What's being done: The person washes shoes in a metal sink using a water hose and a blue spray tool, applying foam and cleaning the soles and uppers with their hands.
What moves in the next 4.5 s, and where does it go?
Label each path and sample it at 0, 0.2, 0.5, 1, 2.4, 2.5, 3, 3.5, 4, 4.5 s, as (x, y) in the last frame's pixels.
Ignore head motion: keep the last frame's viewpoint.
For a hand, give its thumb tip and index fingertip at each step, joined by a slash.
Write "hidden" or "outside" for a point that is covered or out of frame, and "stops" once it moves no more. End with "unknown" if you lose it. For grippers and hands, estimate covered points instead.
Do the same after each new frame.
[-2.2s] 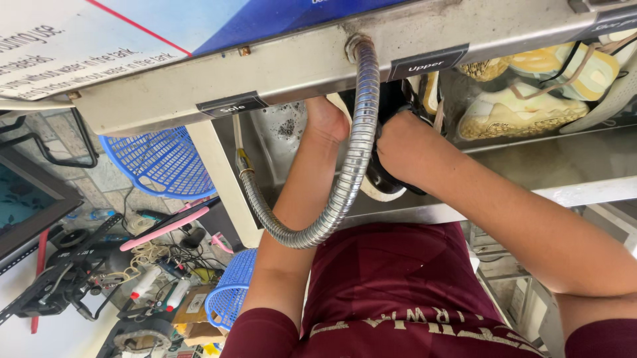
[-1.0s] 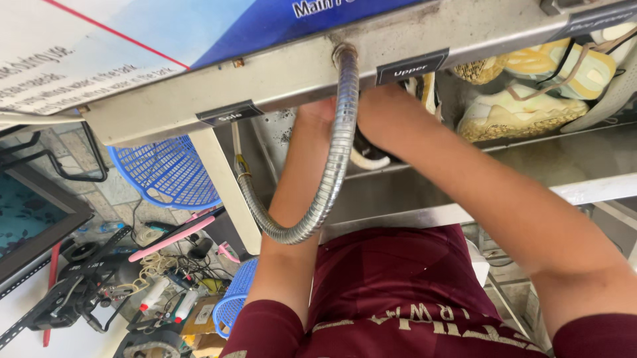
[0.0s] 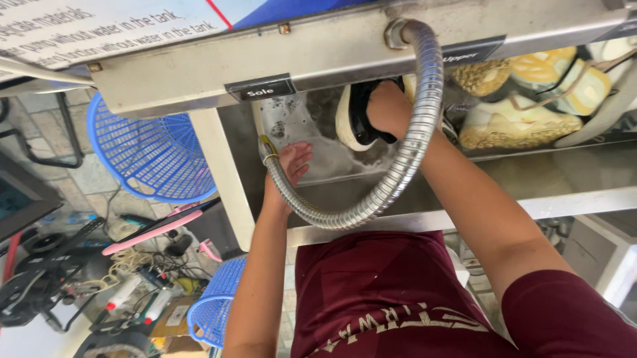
black sneaker with white sole: (366, 111) (355, 111) (354, 104) (373, 110) (373, 105) (368, 112) (346, 93) (378, 108) (412, 128) (523, 144)
left hand: (292, 145)/(305, 140) (312, 116)/(329, 97) (341, 105)/(359, 87) (331, 101)/(386, 94) (365, 120)/(357, 110) (329, 117)/(325, 105) (375, 95)/(322, 90) (419, 142)/(353, 125) (391, 197)/(389, 192) (452, 144)/(446, 114)
right hand: (374, 104)/(378, 104) (370, 88)/(367, 85) (371, 81)/(372, 77) (360, 93)/(367, 82) (411, 148)/(425, 86) (427, 138)/(427, 81) (418, 20)/(380, 16) (438, 30)/(388, 34) (456, 60)/(394, 62) (602, 164)/(579, 129)

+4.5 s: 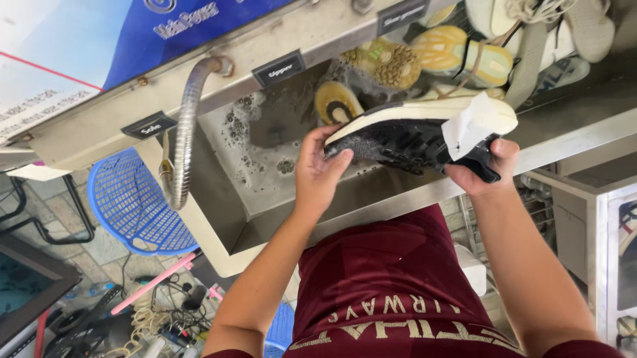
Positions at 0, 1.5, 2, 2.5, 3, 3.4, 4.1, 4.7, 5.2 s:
black sneaker with white sole: (418, 137) outside (565, 9) (549, 1) outside outside outside outside outside
left hand: (350, 150)/(337, 126) outside outside outside outside outside outside outside outside
right hand: (498, 140)/(473, 112) outside (634, 29)/(596, 7) outside outside outside outside outside outside

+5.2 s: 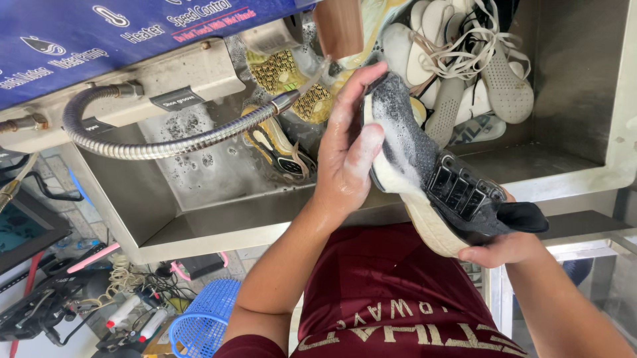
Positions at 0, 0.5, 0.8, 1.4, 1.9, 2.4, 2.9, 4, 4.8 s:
black sneaker with white sole: (436, 171) (364, 189) (356, 152) (350, 91) (345, 76) (351, 71) (358, 76) (339, 121) (339, 146)
left hand: (378, 131)/(374, 74) (329, 197)/(299, 93) (303, 101)/(329, 89) (306, 41)/(330, 48) outside (314, 6)/(332, 7) (319, 16)/(337, 13) (337, 184)/(320, 164) (357, 215)/(336, 204)
right hand: (469, 253)/(458, 193) (396, 274)/(387, 202) (376, 200)/(338, 177) (352, 69)/(319, 77) (344, 52)/(313, 60) (350, 34)/(319, 46) (366, 45)/(327, 51) (396, 52)/(353, 59) (364, 59)/(334, 62)

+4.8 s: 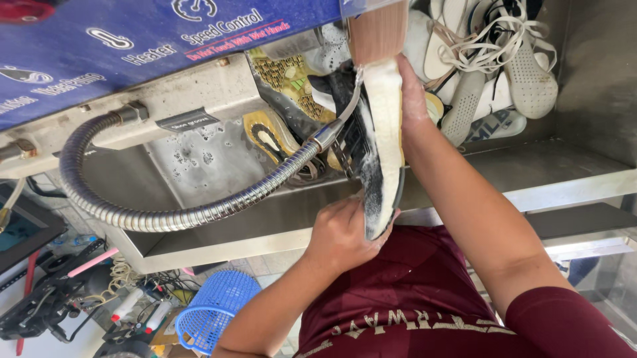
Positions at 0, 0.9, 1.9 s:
black sneaker with white sole: (372, 144) (379, 153) (382, 167)
left hand: (392, 216)/(371, 205) (369, 243)/(360, 222) (354, 191)/(360, 178)
right hand: (400, 54)/(367, 58) (417, 64)/(381, 60) (380, 187)/(414, 154)

